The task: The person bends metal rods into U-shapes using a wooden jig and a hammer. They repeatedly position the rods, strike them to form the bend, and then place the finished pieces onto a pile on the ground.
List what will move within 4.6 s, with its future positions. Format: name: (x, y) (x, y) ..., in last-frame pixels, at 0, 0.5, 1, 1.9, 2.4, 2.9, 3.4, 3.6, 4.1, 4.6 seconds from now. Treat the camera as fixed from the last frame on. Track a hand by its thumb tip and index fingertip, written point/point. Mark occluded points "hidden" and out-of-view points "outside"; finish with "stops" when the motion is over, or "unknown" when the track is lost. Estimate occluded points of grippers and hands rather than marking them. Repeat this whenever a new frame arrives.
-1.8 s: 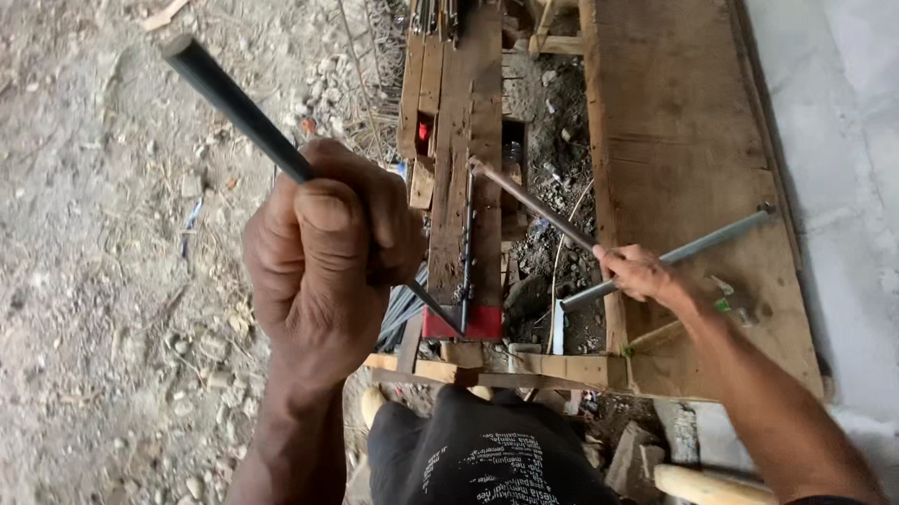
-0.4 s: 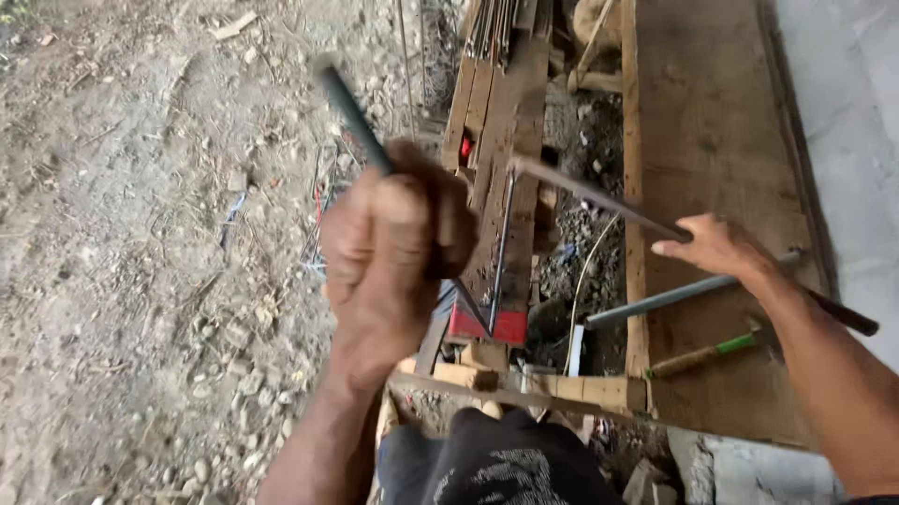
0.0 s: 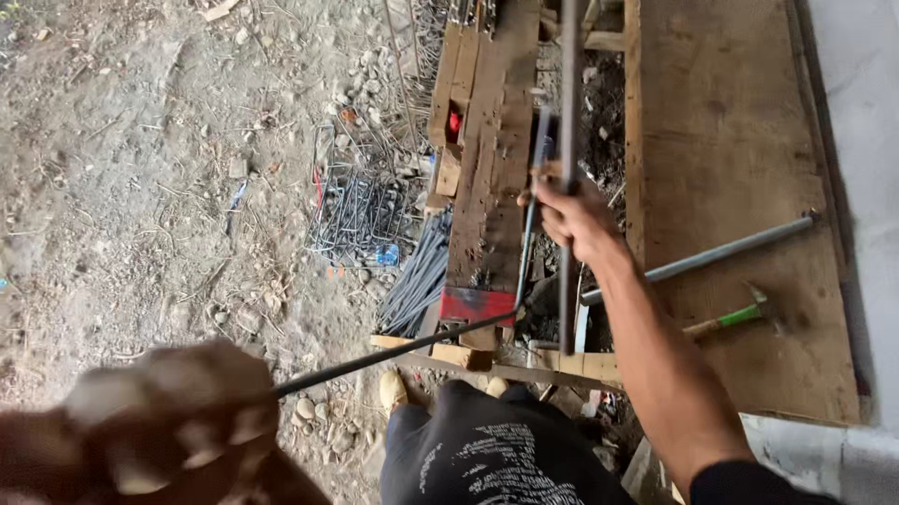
bent gray steel rod: (485, 324) (493, 266) (480, 269) (476, 301) (471, 296) (471, 298) (473, 298) (471, 298) (473, 306) (471, 307)
rusty metal bending lever: (569, 154) (477, 121) (378, 148) (473, 207) (548, 280) (554, 283) (606, 303) (637, 330) (644, 346) (629, 372)
left hand: (3, 503)/(95, 500) (371, 484)/(384, 494) unknown
right hand: (538, 186)/(531, 182) (456, 139)/(466, 140) (390, 179)/(395, 172) (488, 232)/(495, 229) (540, 287)/(560, 290) (545, 291)/(560, 295) (608, 314)/(605, 306) (635, 341)/(640, 336) (633, 353)/(642, 350) (622, 383)/(627, 369)

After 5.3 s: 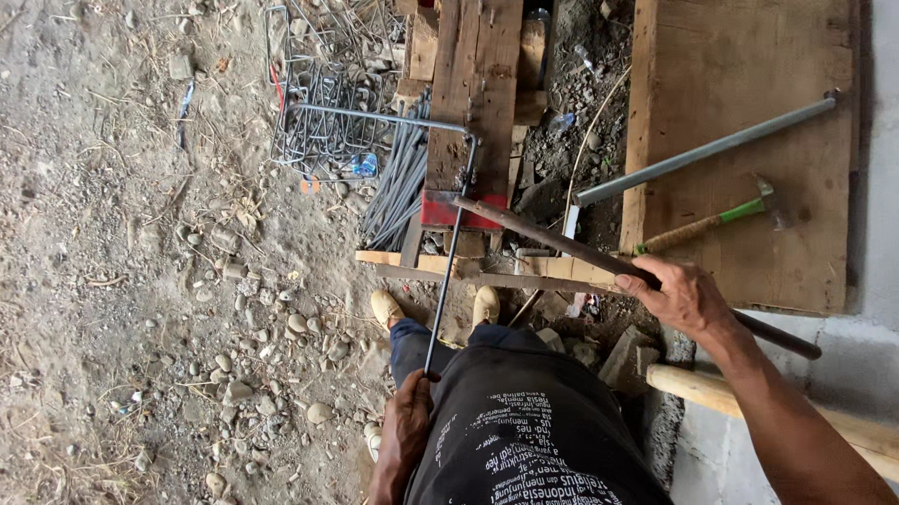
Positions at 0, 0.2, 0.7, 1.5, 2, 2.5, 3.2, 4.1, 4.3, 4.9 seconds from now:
bent gray steel rod: (458, 216) (458, 215) (460, 212) (458, 218) (450, 214) (449, 216) (446, 213) (442, 211) (444, 212) (444, 204)
rusty metal bending lever: (628, 271) (628, 270) (615, 288) (606, 292) (580, 310) (574, 324) (537, 343) (526, 342) (532, 347) (476, 362)
left hand: (425, 380)/(440, 382) (424, 381)/(439, 382) (422, 380)/(439, 380) (419, 387)/(427, 408) (378, 372)/(386, 391) (349, 398)/(353, 422) (301, 369)/(307, 367) (301, 352)/(291, 375) (305, 345)/(285, 365) (255, 281)/(259, 287)
right hand: (621, 284)/(628, 266) (622, 285)/(626, 267) (612, 302)/(617, 288) (638, 317)/(642, 333) (610, 348)/(608, 367) (596, 353)/(596, 379) (559, 386)/(546, 386) (536, 387)/(529, 402) (537, 383)/(541, 401) (474, 404)/(468, 406)

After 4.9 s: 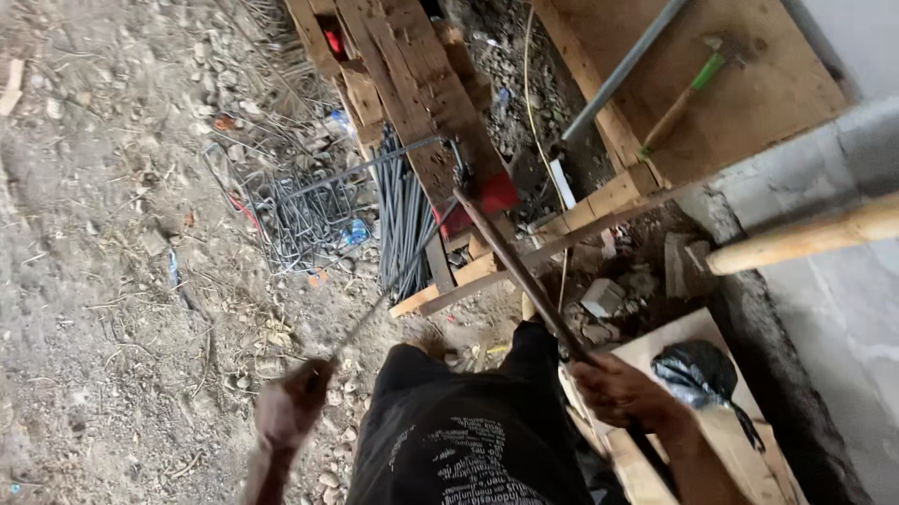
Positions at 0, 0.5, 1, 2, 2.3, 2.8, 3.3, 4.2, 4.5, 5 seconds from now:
bent gray steel rod: (449, 210) (440, 206) (443, 204) (439, 204) (439, 207) (389, 214) (350, 192) (435, 211) (444, 205) (448, 211)
rusty metal bending lever: (559, 330) (493, 357) (477, 350) (462, 356) (474, 356) (536, 344) (574, 249) (518, 364) (532, 351) (482, 365)
left hand: (327, 369)/(332, 373) (273, 291)/(272, 296) (280, 277)/(287, 276) (274, 266)/(270, 274) (278, 287)/(272, 298) (209, 290)/(214, 274) (228, 178)/(252, 176) (254, 298)/(263, 300) (264, 294)/(268, 298) (271, 293)/(276, 295)
right hand: (581, 367)/(577, 372) (487, 400)/(491, 411) (467, 395)/(474, 415) (450, 393)/(453, 416) (464, 394)/(470, 426) (531, 389)/(539, 404) (561, 306)/(567, 313) (527, 371)/(522, 405) (540, 374)/(537, 404) (484, 392)/(475, 417)

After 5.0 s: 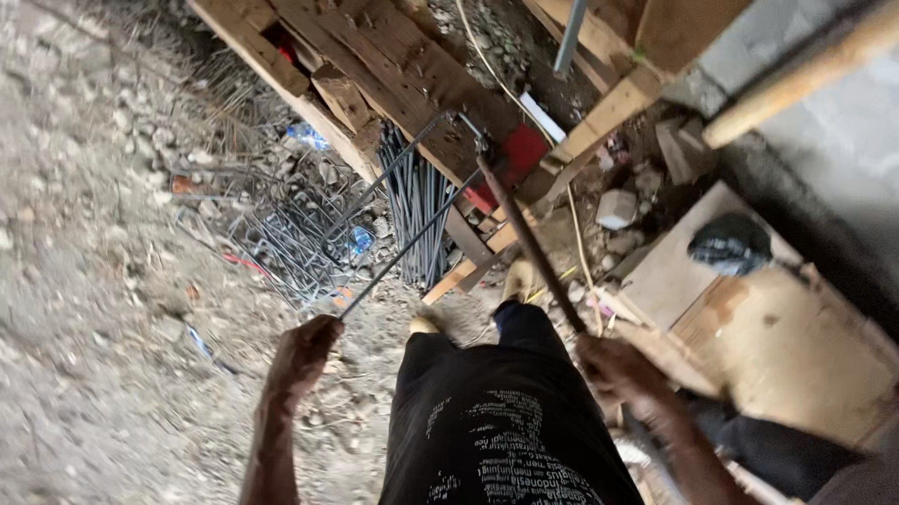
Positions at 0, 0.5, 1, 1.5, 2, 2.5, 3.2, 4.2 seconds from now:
bent gray steel rod: (469, 182) (472, 180) (472, 180) (457, 192) (364, 231) (586, 119) (632, 76) (631, 4)
rusty metal bending lever: (572, 314) (559, 316) (546, 317) (569, 307) (634, 134) outside outside outside
left hand: (336, 328)/(340, 328) (333, 317)/(332, 327) (326, 308)/(326, 317) (323, 334)/(329, 323) (264, 268)/(320, 229) outside outside outside
right hand: (584, 337)/(585, 363) (565, 352)/(572, 374) (552, 359)/(556, 384) (566, 339)/(575, 355) (640, 202)/(638, 204) outside/(720, 18) outside outside

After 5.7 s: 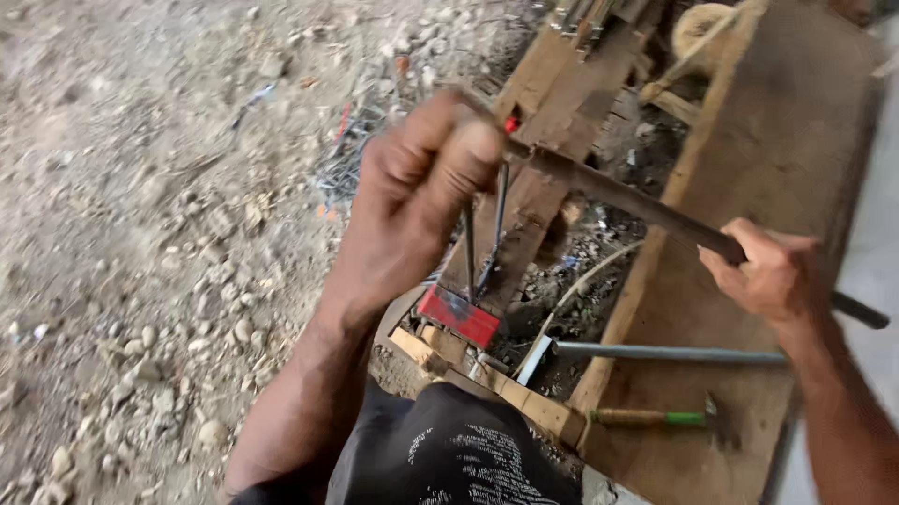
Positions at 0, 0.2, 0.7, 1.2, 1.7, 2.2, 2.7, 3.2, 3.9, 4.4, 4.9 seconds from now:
bent gray steel rod: (471, 278) (480, 302) (528, 315) (509, 295) (488, 329) (528, 280) (484, 309) (500, 273) (425, 212) (384, 250) (435, 258)
rusty metal bending lever: (695, 231) (735, 266) (677, 295) (658, 312) (555, 241) (615, 203) (488, 161) (577, 217) (621, 266) (551, 227) (545, 236)
left hand: (488, 144)/(497, 171) (557, 199)/(558, 212) (693, 264)/(700, 240) (616, 223)/(613, 238) outside (553, 488)/(588, 501) (312, 10)/(340, 21) (470, 343)/(472, 351) (382, 283)/(384, 300) (321, 302)/(323, 319) (358, 318)/(360, 331)
right hand: (706, 245)/(731, 247) (739, 290)/(751, 303) (614, 324)/(621, 345) (622, 338)/(618, 353) (520, 270)/(519, 275) (575, 224)/(564, 241) (457, 221)/(471, 235) (532, 207)/(546, 225) (585, 252)/(598, 255) (556, 211)/(568, 206) (541, 220)/(555, 221)

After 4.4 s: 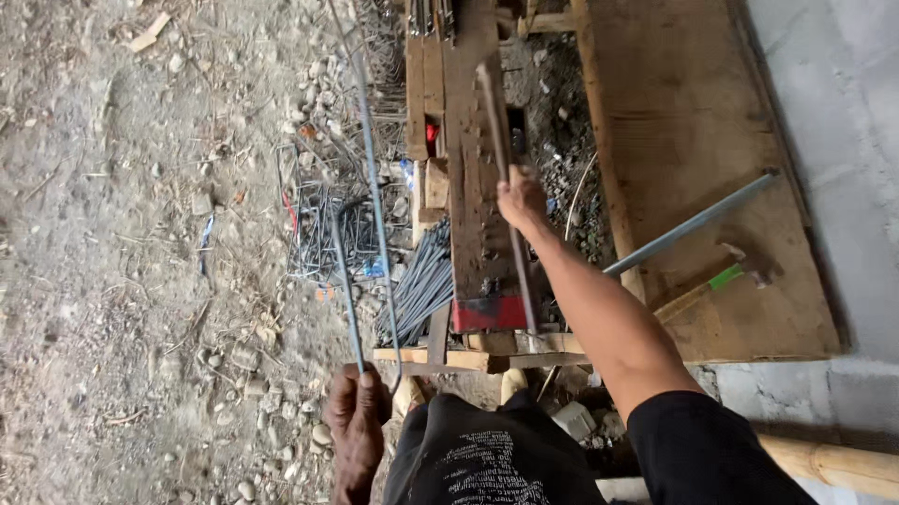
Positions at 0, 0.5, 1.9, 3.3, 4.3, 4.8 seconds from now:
bent gray steel rod: (391, 306) (434, 286) (472, 290) (505, 265) (508, 260) (490, 245)
left hand: (369, 380)/(379, 392) (405, 372)/(414, 382) (524, 139)/(497, 168) (563, 155)/(589, 165) (508, 188)/(506, 156) (492, 193)/(483, 223)
right hand: (504, 182)/(511, 170) (497, 197)/(509, 190) (629, 183)/(606, 208) (571, 167)/(541, 182) (499, 281)/(482, 241) (478, 273)/(483, 284)

